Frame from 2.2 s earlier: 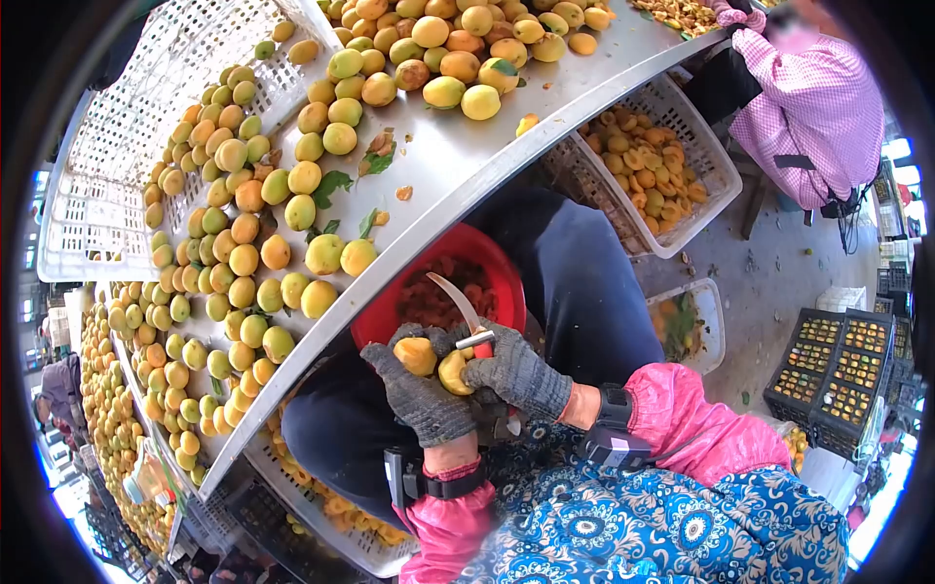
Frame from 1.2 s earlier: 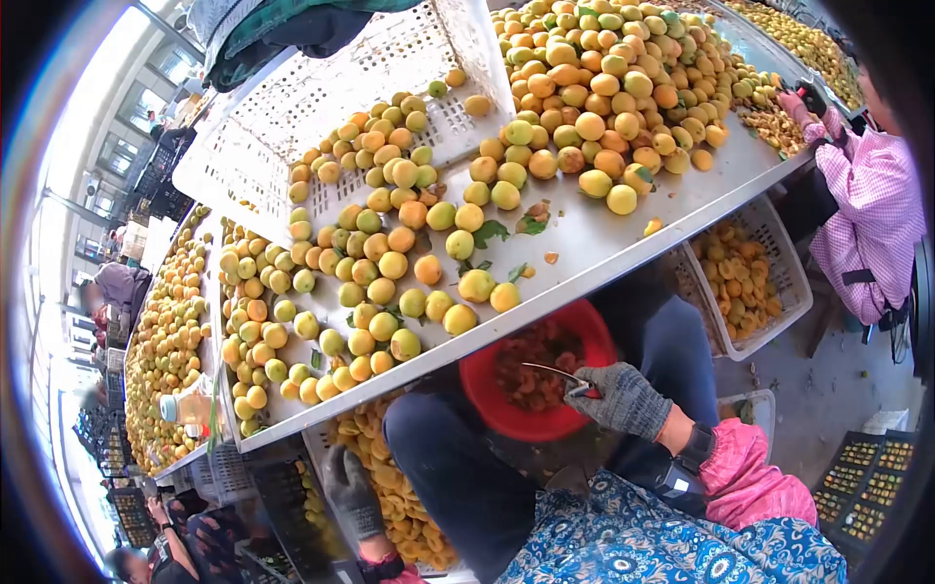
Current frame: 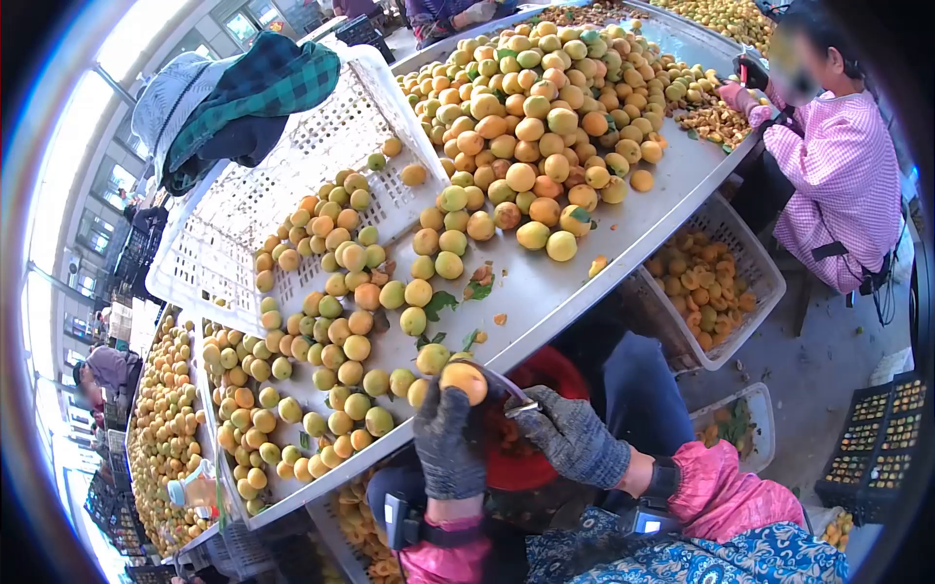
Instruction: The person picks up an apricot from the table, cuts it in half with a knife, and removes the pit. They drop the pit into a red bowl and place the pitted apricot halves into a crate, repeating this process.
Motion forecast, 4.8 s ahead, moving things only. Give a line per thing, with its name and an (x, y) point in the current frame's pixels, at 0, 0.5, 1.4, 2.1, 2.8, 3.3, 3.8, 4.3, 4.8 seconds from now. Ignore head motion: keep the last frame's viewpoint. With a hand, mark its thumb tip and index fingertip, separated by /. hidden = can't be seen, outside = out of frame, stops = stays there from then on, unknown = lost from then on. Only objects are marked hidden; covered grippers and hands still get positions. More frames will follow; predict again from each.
curved knife with red handle: (514, 393) (544, 427) (546, 443) (542, 446) (541, 453) (527, 417) (544, 481) (585, 368) (545, 353)
orange apricot: (463, 383) (525, 427) (524, 443) (523, 440) (518, 445) (519, 440) (513, 476) (548, 488) (556, 477)
left hand: (451, 388)/(461, 369) (514, 436)/(517, 406) (532, 448)/(523, 418) (544, 452)/(517, 426) (534, 449)/(521, 431) (525, 454)/(521, 433) (477, 459)/(508, 448) (514, 468)/(547, 466) (543, 451)/(548, 450)
right hand: (521, 421)/(515, 404) (545, 454)/(535, 409) (551, 456)/(555, 437) (546, 468)/(537, 406) (545, 465)/(526, 415) (535, 445)/(522, 415) (534, 497)/(515, 463) (560, 391)/(542, 393) (528, 358)/(522, 374)

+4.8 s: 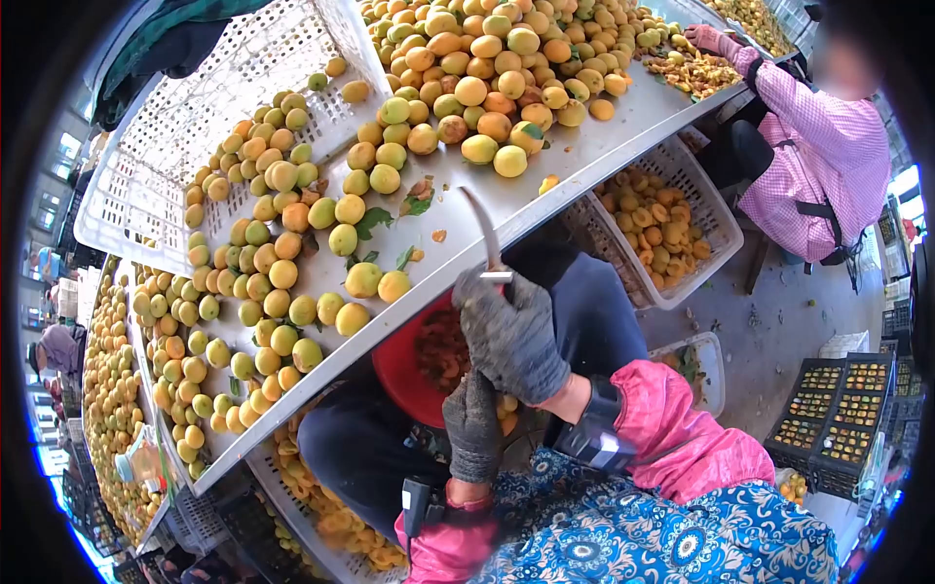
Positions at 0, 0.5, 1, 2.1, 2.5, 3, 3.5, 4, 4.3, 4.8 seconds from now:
curved knife with red handle: (492, 260) (473, 249) (419, 345) (457, 328) (472, 304) (482, 291) (487, 331) (471, 388) (480, 391) (491, 394)
orange apricot: (505, 413) (474, 389) (402, 351) hidden hidden hidden hidden hidden hidden hidden
yellow-green apricot: (364, 279) (364, 279) (364, 279) (364, 279) (366, 278) (365, 278) (443, 357) (431, 378) (446, 381) (460, 393)
left hand: (489, 382)/(495, 381) (436, 344)/(470, 333) (366, 342)/(410, 342) (274, 421)/(250, 402) (356, 293)/(372, 247) (368, 277)/(362, 253) (458, 370)/(427, 331) (397, 392)/(441, 359) (416, 396)/(449, 355) (477, 407)/(450, 367)
right hand: (473, 265)/(465, 285) (460, 250)/(459, 276) (423, 379)/(404, 328) (459, 361)/(462, 345) (474, 335)/(477, 322) (470, 329)/(469, 312) (467, 377)/(462, 328) (478, 416)/(467, 367) (480, 415)/(474, 361) (497, 421)/(489, 391)

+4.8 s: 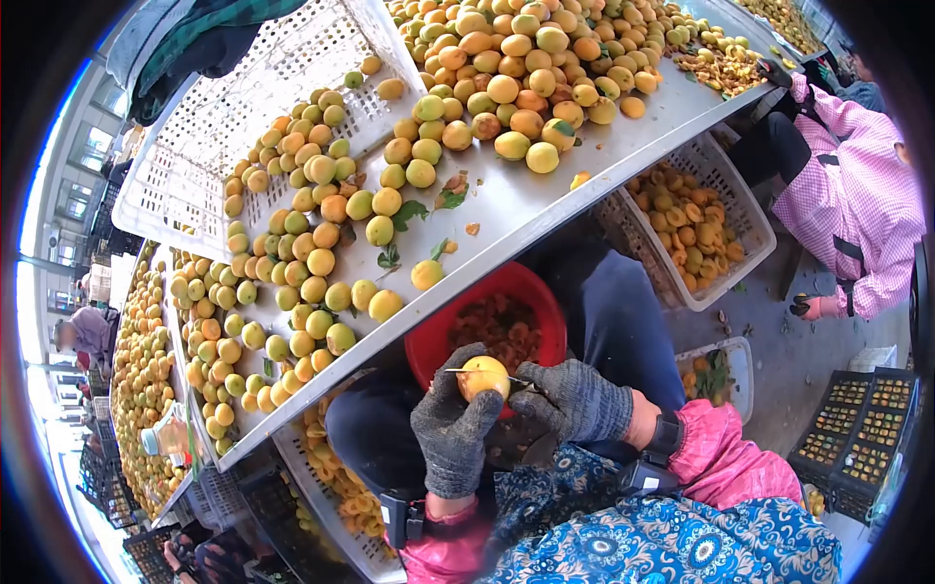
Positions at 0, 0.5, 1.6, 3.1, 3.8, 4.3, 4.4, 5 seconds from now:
curved knife with red handle: (513, 381) (506, 386) hidden hidden hidden (517, 272) (518, 277) (530, 321)
yellow-green apricot: (484, 380) (474, 383) (489, 354) hidden hidden (485, 329) (484, 332) (494, 360)
left hand: (496, 392)/(474, 353) (497, 401)/(452, 340) (501, 355)/(486, 342) unknown
right hand: (517, 407)/(511, 379) (519, 407)/(512, 375) (516, 401)/(512, 343) unknown

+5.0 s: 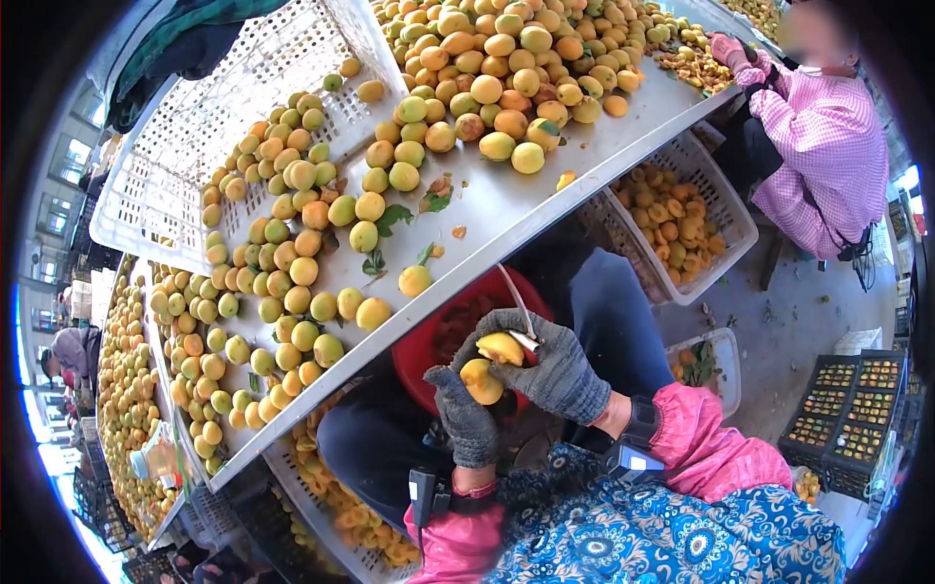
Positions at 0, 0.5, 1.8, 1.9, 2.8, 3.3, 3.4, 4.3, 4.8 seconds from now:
curved knife with red handle: (527, 324) (554, 299) (519, 328) (519, 328) (515, 338) (513, 356) (507, 361) (553, 294) (559, 310)
yellow-green apricot: (491, 365) (518, 330) (500, 369) (502, 368) (490, 368) (486, 396) (478, 396) (470, 394) (502, 408)
left hand: (434, 373)/(473, 345) (508, 390)/(492, 350) (512, 395)/(478, 367) (512, 396)/(480, 368) (296, 515)/(281, 504) (443, 390)/(491, 365) (431, 394)/(480, 371) (437, 385)/(470, 367) (459, 382)/(503, 373)
right hand: (494, 369)/(487, 324) (512, 349)/(512, 307) (496, 383)/(493, 343) (497, 381)/(493, 343) (492, 365)/(493, 373) (490, 405)/(481, 384) (480, 405)/(470, 381) (513, 302)/(497, 312) (508, 328)/(494, 335)

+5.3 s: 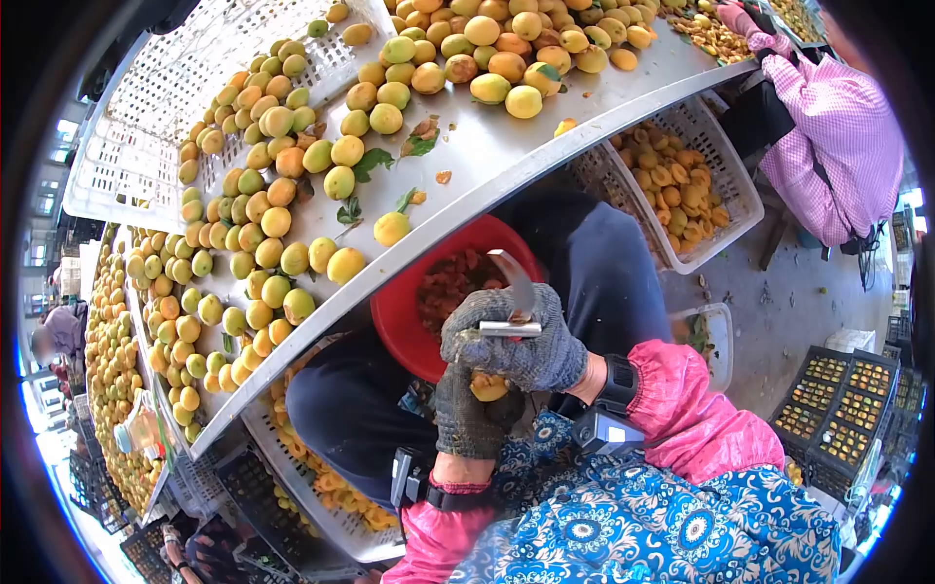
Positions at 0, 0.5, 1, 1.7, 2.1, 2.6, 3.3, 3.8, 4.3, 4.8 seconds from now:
curved knife with red handle: (522, 308) (491, 280) (497, 266) (468, 259) (459, 291) (514, 258) (501, 245) (508, 244) (495, 255) (490, 249)
yellow-green apricot: (489, 385) (495, 384) (495, 372) (498, 375) (490, 380) (495, 378) (503, 382) (506, 364) (483, 353) (473, 345)
left hand: (463, 347)/(483, 333) (488, 363)/(496, 337) (501, 349)/(494, 327) (527, 373)/(506, 342) (521, 364)/(499, 334) (521, 371)/(485, 342) (528, 371)/(507, 345) (499, 342)/(496, 326) (462, 327)/(469, 314) (483, 306)/(468, 298)
right hand: (451, 351)/(450, 336) (444, 333)/(441, 321) (451, 297)/(450, 292) (432, 300)/(438, 311) (432, 336)/(429, 322) (457, 290)/(455, 287) (478, 270)/(465, 283) (481, 257)/(465, 267) (450, 276)/(448, 277) (446, 269)/(445, 264)

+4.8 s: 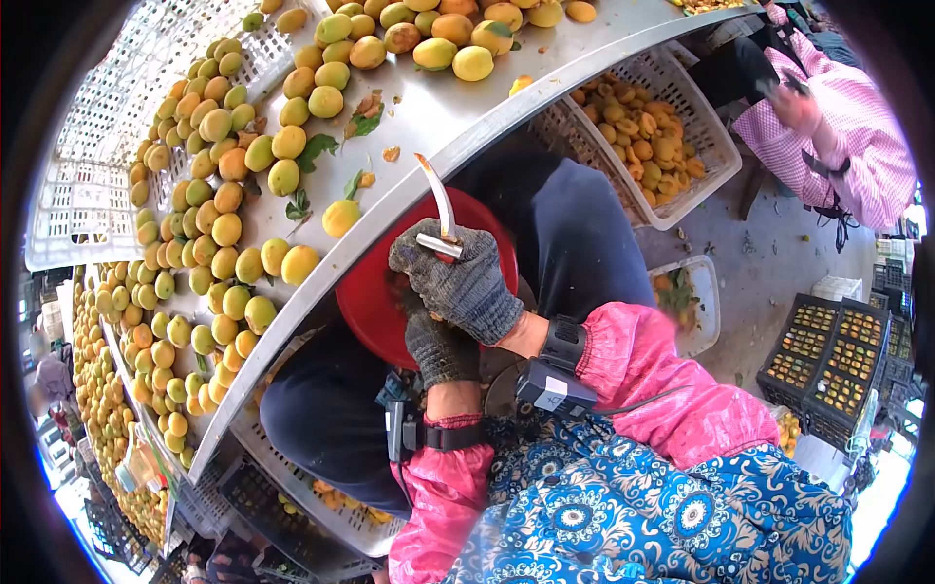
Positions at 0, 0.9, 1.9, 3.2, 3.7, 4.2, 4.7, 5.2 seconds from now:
curved knife with red handle: (446, 228) (425, 283) (431, 302) (408, 296) (422, 283) (436, 282) (402, 298) hidden
yellow-green apricot: (444, 330) (415, 316) (420, 336) hidden hidden hidden hidden hidden
yellow apricot: hidden hidden hidden hidden hidden (173, 440) (177, 340) (337, 341)
left hand: (450, 285)/(435, 278) (409, 314)/(413, 295) (384, 324)/(413, 318) (271, 475)/(266, 473) (180, 434)/(158, 435) (195, 394)/(176, 386) (175, 365)/(180, 318) (359, 373)/(333, 302)
right hand: (399, 257)/(398, 251) (415, 334)/(401, 307) (426, 337)/(423, 321) (411, 330)/(407, 313) (419, 317)/(418, 300) (440, 314)/(438, 297) (407, 325)/(401, 319) (427, 354)/(406, 350)

